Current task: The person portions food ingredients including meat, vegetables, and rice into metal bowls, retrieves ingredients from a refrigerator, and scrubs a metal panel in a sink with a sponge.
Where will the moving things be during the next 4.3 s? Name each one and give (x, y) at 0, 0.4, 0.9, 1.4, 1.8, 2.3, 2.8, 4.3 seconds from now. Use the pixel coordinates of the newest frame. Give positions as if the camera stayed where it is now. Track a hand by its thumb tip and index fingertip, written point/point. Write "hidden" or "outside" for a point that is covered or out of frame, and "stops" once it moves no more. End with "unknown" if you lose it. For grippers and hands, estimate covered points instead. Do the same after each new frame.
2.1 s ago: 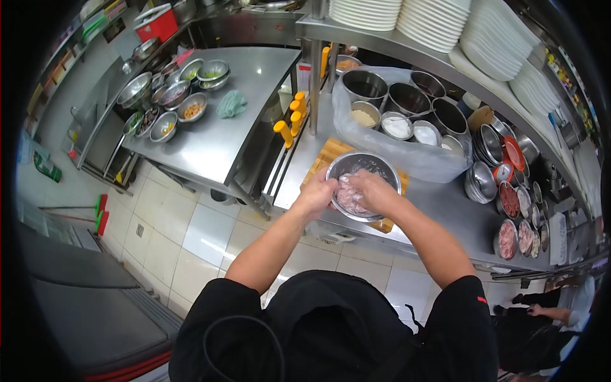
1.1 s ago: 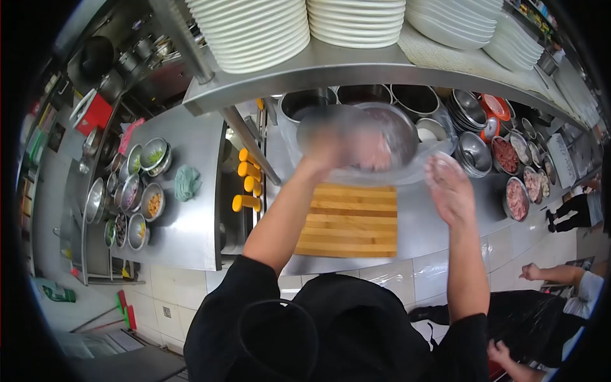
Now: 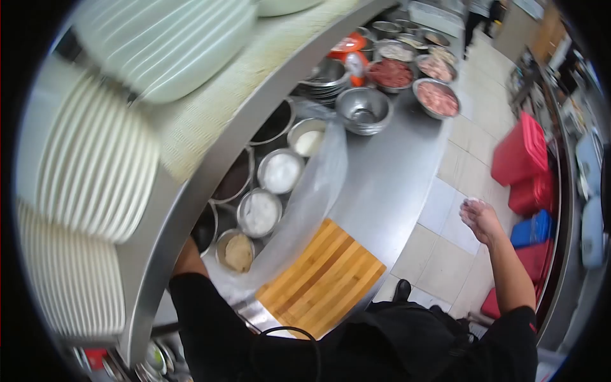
left hand: (159, 191)/(157, 193) (187, 210)/(178, 209) (251, 381)/(249, 375) outside outside outside outside unknown
right hand: (470, 202)/(466, 204) (464, 163)/(455, 159) (455, 163)/(450, 164) (329, 353)/(325, 357) outside outside unknown

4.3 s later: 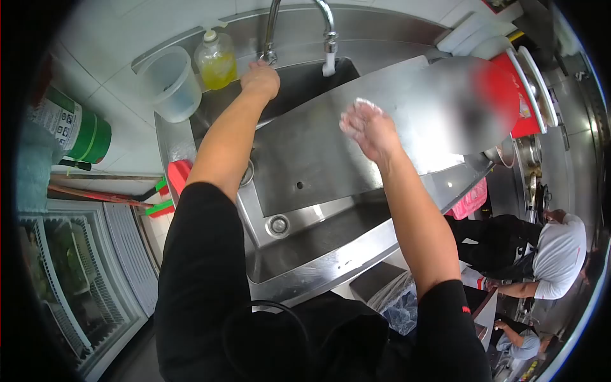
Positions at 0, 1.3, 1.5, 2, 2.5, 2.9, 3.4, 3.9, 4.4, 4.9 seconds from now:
stacked steel colander bowls: (463, 372) (463, 372) (463, 372) (463, 372) (463, 372) (463, 372) (462, 370) (503, 343) (490, 336) (486, 361)
left hand: (270, 75)/(259, 67) (316, 73)/(324, 77) (316, 70)/(329, 72) (254, 67)/(263, 69) (398, 154)/(392, 134) (474, 356)/(466, 342) (466, 363)/(465, 360) (497, 342)/(496, 340) (491, 336)/(488, 332) outside/(483, 378)
right hand: (357, 106)/(353, 103) (311, 85)/(314, 89) (316, 67)/(313, 70) (325, 172)/(324, 163) (428, 263)/(429, 251) outside outside outside outside outside

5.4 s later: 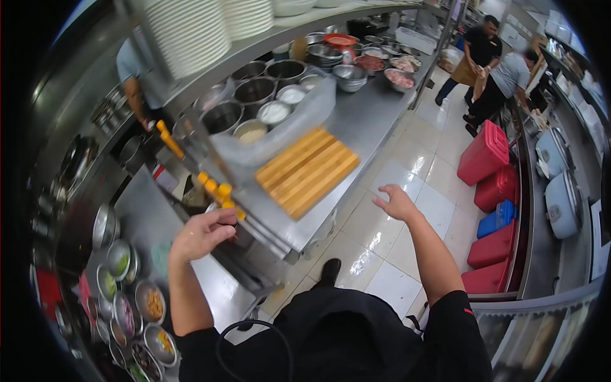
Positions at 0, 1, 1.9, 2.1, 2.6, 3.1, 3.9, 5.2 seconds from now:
small steel bowl: hidden (333, 81) (382, 133) (402, 172) (374, 190) (354, 255) (374, 189) (349, 115)
handful of chopped meat: hidden hidden hidden hidden hidden hidden (375, 192) (347, 123)
left hand: (230, 229)/(232, 212) (338, 78)/(335, 84) (389, 117)/(385, 118) (407, 171)/(405, 177) (386, 196)/(387, 201) (369, 254)/(369, 256) (386, 192)/(388, 196) (398, 165)/(396, 168)
right hand: (376, 200)/(382, 190) (496, 181)/(495, 185) (440, 140)/(438, 141) (419, 142)/(413, 140) (343, 173)/(335, 167) (320, 178)/(311, 175) (391, 185)/(377, 185) (364, 81)/(358, 80)

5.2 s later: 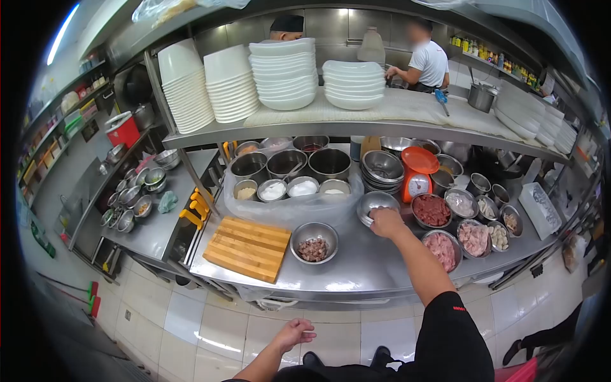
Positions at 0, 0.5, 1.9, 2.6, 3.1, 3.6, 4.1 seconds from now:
small steel bowl: (377, 207) (376, 200) (340, 337) (338, 303) (340, 305) (353, 305) (362, 305)
portion of shredded pickled greens: hidden hidden hidden (331, 309) (334, 311) (344, 311) (355, 311)
left hand: (307, 324)/(309, 324) (356, 328)/(353, 327) (336, 347)/(324, 341) (334, 317)/(321, 312) (337, 318)/(329, 313) (348, 318)/(336, 313) (358, 318)/(346, 314)
right hand: (375, 226)/(373, 219) (378, 212)/(379, 205) (336, 263)/(334, 256) (332, 306)/(328, 300) (338, 271)/(337, 266) (369, 272)/(366, 265) (378, 254)/(376, 249)

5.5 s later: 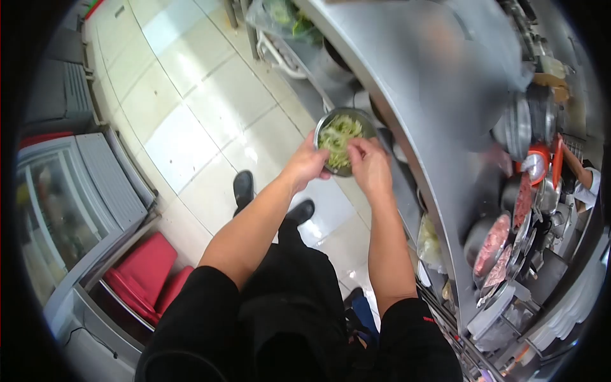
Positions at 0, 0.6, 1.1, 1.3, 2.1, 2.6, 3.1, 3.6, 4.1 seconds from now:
small steel bowl: hidden (464, 35) (441, 40) (453, 17) hidden hidden hidden hidden hidden
small steel bowl: (345, 141) (374, 88) (409, 7) (423, 53) hidden hidden hidden hidden hidden
handful of chopped meat: hidden (458, 40) (432, 37) (449, 14) hidden hidden hidden hidden hidden
portion of shredded pickled greens: (339, 139) (365, 90) (410, 14) hidden hidden hidden hidden hidden hidden
left hand: (328, 151)/(327, 133) (319, 103)/(323, 66) outside outside unknown
right hand: (350, 150)/(349, 143) (481, 57)/(466, 65) (468, 69)/(469, 69) (469, 70)/(463, 83) (349, 242)/(369, 243) (343, 164)/(354, 195) (289, 204)/(296, 214) (160, 275)/(172, 278) (202, 349)/(200, 348)

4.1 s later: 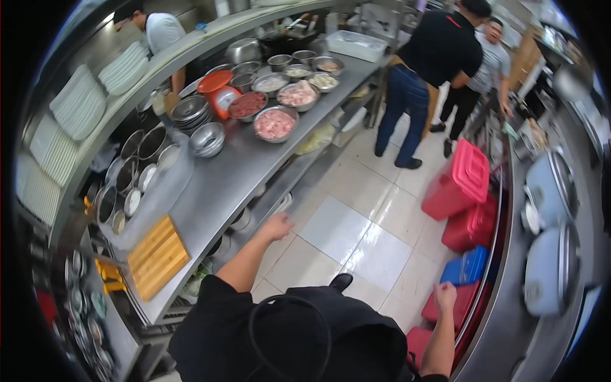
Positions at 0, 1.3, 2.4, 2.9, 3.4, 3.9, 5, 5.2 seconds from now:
steel mixing bowl: hidden (189, 112) (418, 148) (517, 223) (519, 219) (519, 221) (521, 208) (513, 192)
white rice paddle: (530, 200) (530, 200) (530, 200) (530, 200) (530, 200) (535, 206) (528, 185) (528, 185)
handful of cooked rice: hidden hidden hidden hidden hidden (534, 220) (519, 207) (512, 194)
left hand: (294, 226)/(289, 220) (176, 113)/(164, 118) (404, 141)/(406, 140) (513, 214)/(515, 214) (516, 206)/(514, 212) (517, 207)/(514, 212) (518, 196)/(517, 200) (510, 180)/(510, 184)
right hand: (438, 287)/(440, 288) (410, 181)/(416, 182) (472, 176)/(473, 177) (530, 217)/(540, 215) (525, 218)/(532, 214) (530, 219)/(536, 221) (528, 221)/(534, 216) (526, 225)/(528, 219)

